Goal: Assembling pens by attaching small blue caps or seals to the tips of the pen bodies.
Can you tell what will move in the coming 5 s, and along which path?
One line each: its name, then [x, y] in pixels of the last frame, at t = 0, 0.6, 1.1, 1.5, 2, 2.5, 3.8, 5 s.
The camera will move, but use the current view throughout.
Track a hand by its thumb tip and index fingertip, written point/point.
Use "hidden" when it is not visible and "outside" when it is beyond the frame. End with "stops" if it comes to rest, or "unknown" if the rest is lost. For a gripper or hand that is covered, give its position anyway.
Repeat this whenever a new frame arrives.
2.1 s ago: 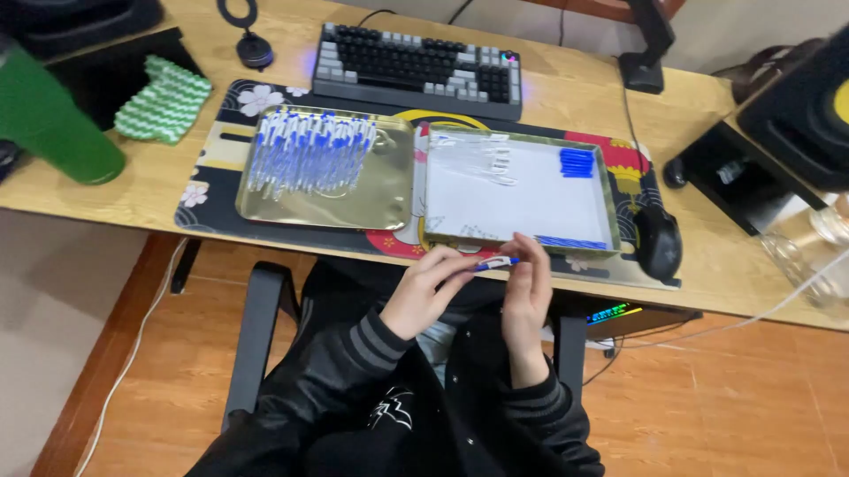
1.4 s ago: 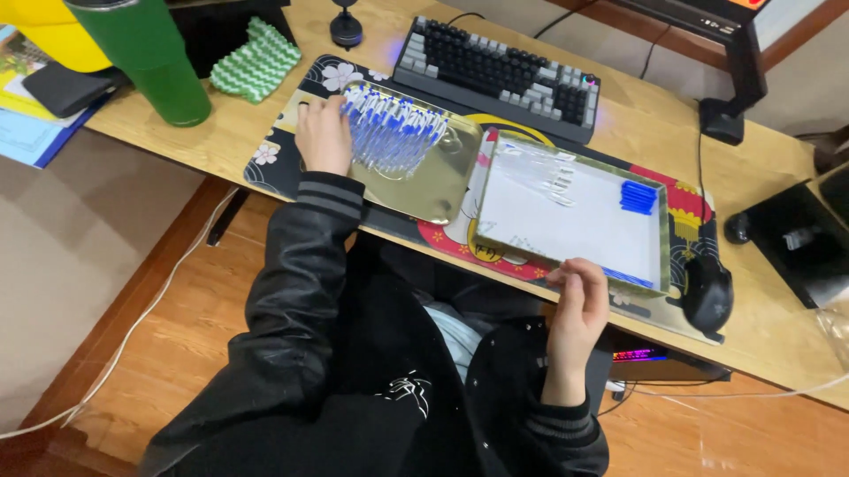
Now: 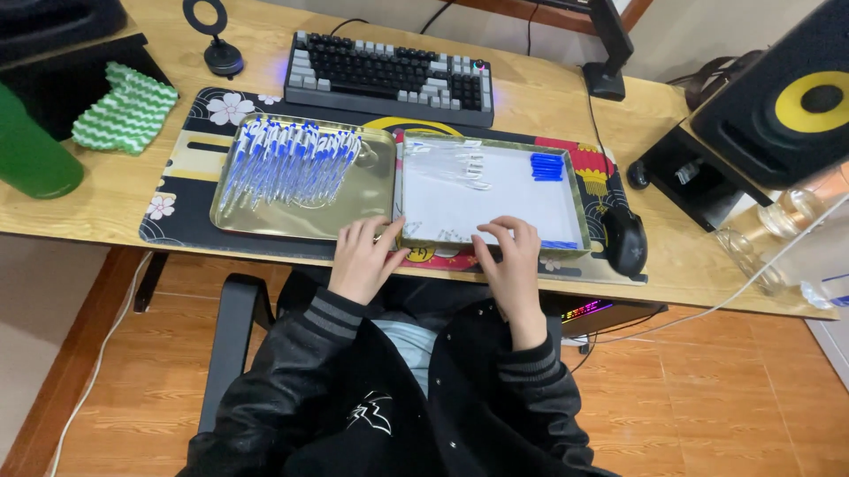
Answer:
clear pen barrel with white clip: [454, 182] [454, 182] [448, 184] [429, 219] [394, 230] [399, 232] [393, 233] [405, 237]
left hand: [405, 249]/[401, 221] [410, 250]/[411, 229] [409, 249]/[412, 229] [412, 250]/[415, 227] [389, 241]/[394, 223] [395, 244]/[399, 231] stops
right hand: [475, 237]/[479, 230] [460, 200]/[460, 190] [468, 195]/[468, 185] [447, 209]/[441, 200] [445, 198]/[437, 195] [421, 237]/[421, 226] [416, 233]/[424, 224] [428, 221]/[423, 208]

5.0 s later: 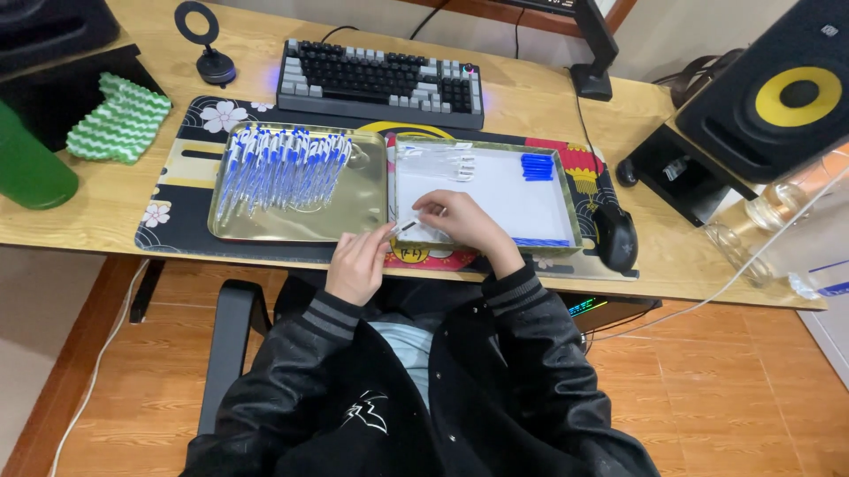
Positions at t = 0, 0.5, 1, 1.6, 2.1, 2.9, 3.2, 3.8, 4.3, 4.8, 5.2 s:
clear pen barrel with white clip: [395, 233] [395, 231] [413, 248] [428, 262] [426, 261] [427, 265] [423, 264] [410, 256] stops
small metal pen spring: [417, 213] [409, 212] [447, 241] hidden hidden hidden hidden hidden hidden hidden hidden
left hand: [387, 245]/[393, 227] [387, 244]/[395, 224] [409, 259]/[414, 234] [423, 268]/[429, 259] [420, 267]/[428, 257] [423, 268]/[431, 258] [423, 270]/[427, 257] [416, 263]/[416, 250] stops
right hand: [420, 220]/[414, 207] [411, 213]/[405, 208] [451, 243]/[449, 235] [454, 259]/[450, 255] [450, 262]/[444, 255] [446, 264]/[437, 265] [443, 267]/[436, 262] [426, 204]/[423, 196] [482, 208]/[483, 200] [527, 241]/[528, 233] [534, 245]/[535, 244]

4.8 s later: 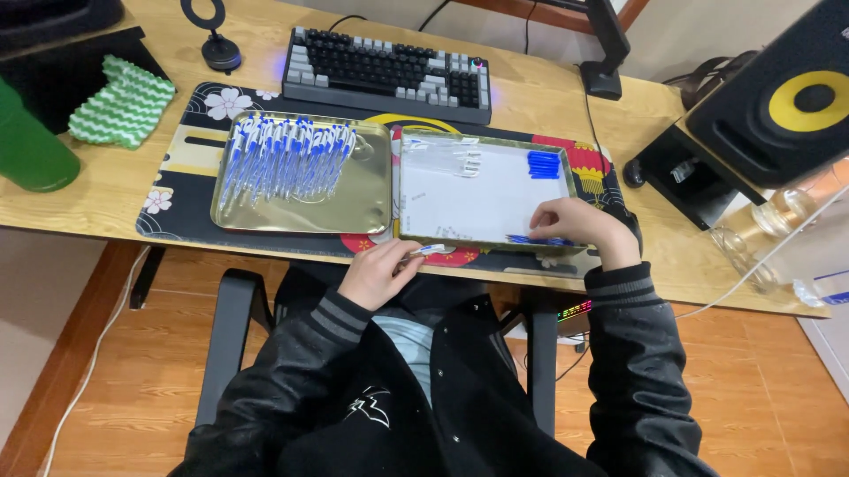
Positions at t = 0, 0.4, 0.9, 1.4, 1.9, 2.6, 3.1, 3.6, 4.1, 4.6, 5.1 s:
clear pen barrel with white clip: [418, 252] [418, 250] [416, 249] [415, 271] [413, 268] [406, 255] stops
thin blue ink refill: hidden [535, 241] [537, 239] [462, 254] [448, 255] [468, 221] [464, 225] [468, 226] [466, 227] [460, 229] hidden
right hand: [530, 240]/[531, 232] [537, 244]/[538, 243] [534, 239]/[537, 241] [472, 254]/[467, 251] [461, 254]/[456, 250] [470, 223]/[460, 216] [470, 224]/[461, 217] [474, 227]/[464, 220] [473, 224]/[466, 219] [466, 229]/[456, 225] [499, 195]/[494, 183]

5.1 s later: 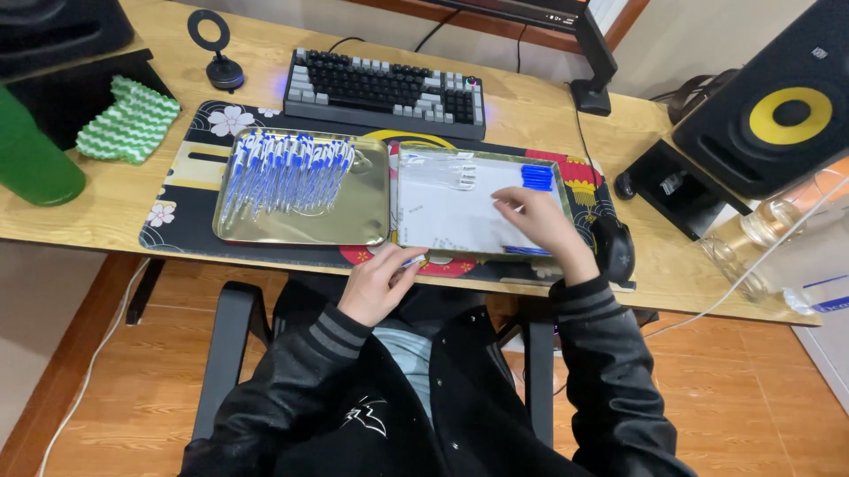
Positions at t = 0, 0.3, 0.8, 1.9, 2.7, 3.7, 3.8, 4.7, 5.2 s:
left hand: [416, 269]/[427, 250] [419, 268]/[428, 252] [417, 270]/[427, 252] [428, 280]/[430, 267] [428, 277]/[430, 272] [424, 278]/[428, 267] [425, 277]/[428, 267] [426, 279]/[427, 270] [421, 274]/[425, 264]
right hand: [497, 207]/[491, 196] [532, 205]/[530, 200] [535, 191]/[533, 189] [446, 271]/[440, 261] [435, 275]/[431, 267] [448, 272]/[445, 265] [448, 271]/[445, 265] [448, 273]/[446, 266] [455, 268]/[453, 260]

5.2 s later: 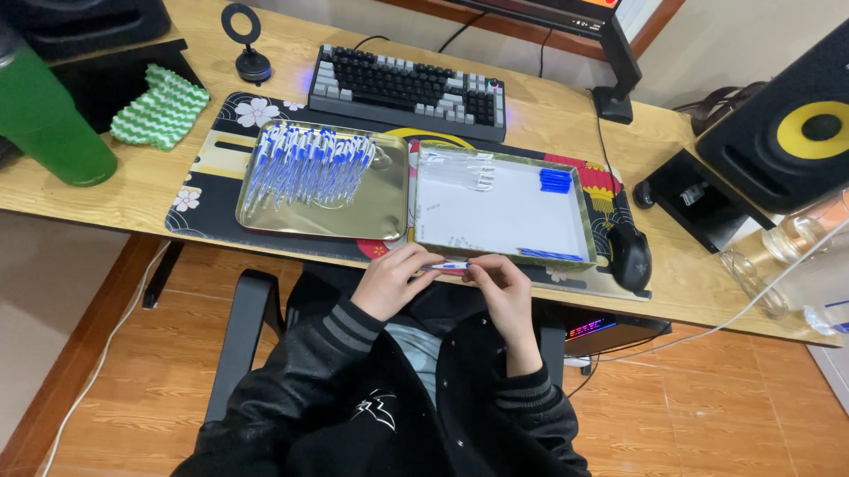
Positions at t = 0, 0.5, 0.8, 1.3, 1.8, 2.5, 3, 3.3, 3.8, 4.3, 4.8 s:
clear pen barrel with white clip: [438, 266] [441, 272] [445, 271] [443, 265] [441, 271] [395, 211] hidden hidden hidden hidden hidden
small blue pen cap: [467, 266] [469, 273] [473, 273] [473, 267] [467, 274] [425, 199] hidden hidden hidden hidden hidden
left hand: [437, 271]/[441, 261] [437, 273]/[444, 267] [440, 275]/[446, 267] [436, 270]/[439, 262] [437, 272]/[441, 265] [393, 221]/[397, 210] [319, 157]/[316, 148] [345, 171]/[345, 169] [386, 210]/[385, 209] stops
right hand: [471, 267]/[469, 260] [475, 271]/[455, 268] [482, 269]/[456, 265] [486, 261]/[454, 254] [475, 269]/[453, 264] [497, 261]/[470, 251] [491, 267]/[471, 260] [533, 237]/[513, 233] [537, 223]/[543, 223] [547, 250]/[546, 250] [494, 205]/[492, 196]

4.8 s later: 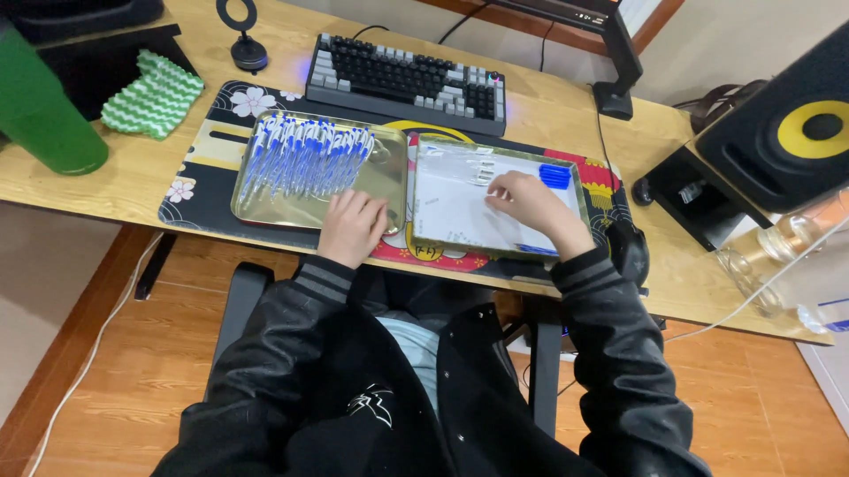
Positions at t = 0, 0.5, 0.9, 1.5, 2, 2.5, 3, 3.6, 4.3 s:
clear pen barrel with white clip: [459, 178] [459, 178] [459, 178] [452, 173] [453, 169] [451, 162] [418, 187] [403, 199] [381, 205]
right hand: [490, 204]/[489, 194] [471, 191]/[468, 182] [474, 184]/[471, 173] [469, 174]/[471, 166] [473, 177]/[473, 169] [460, 181]/[468, 170] [431, 204]/[435, 191] [435, 196]/[421, 186] [425, 229]/[424, 219]

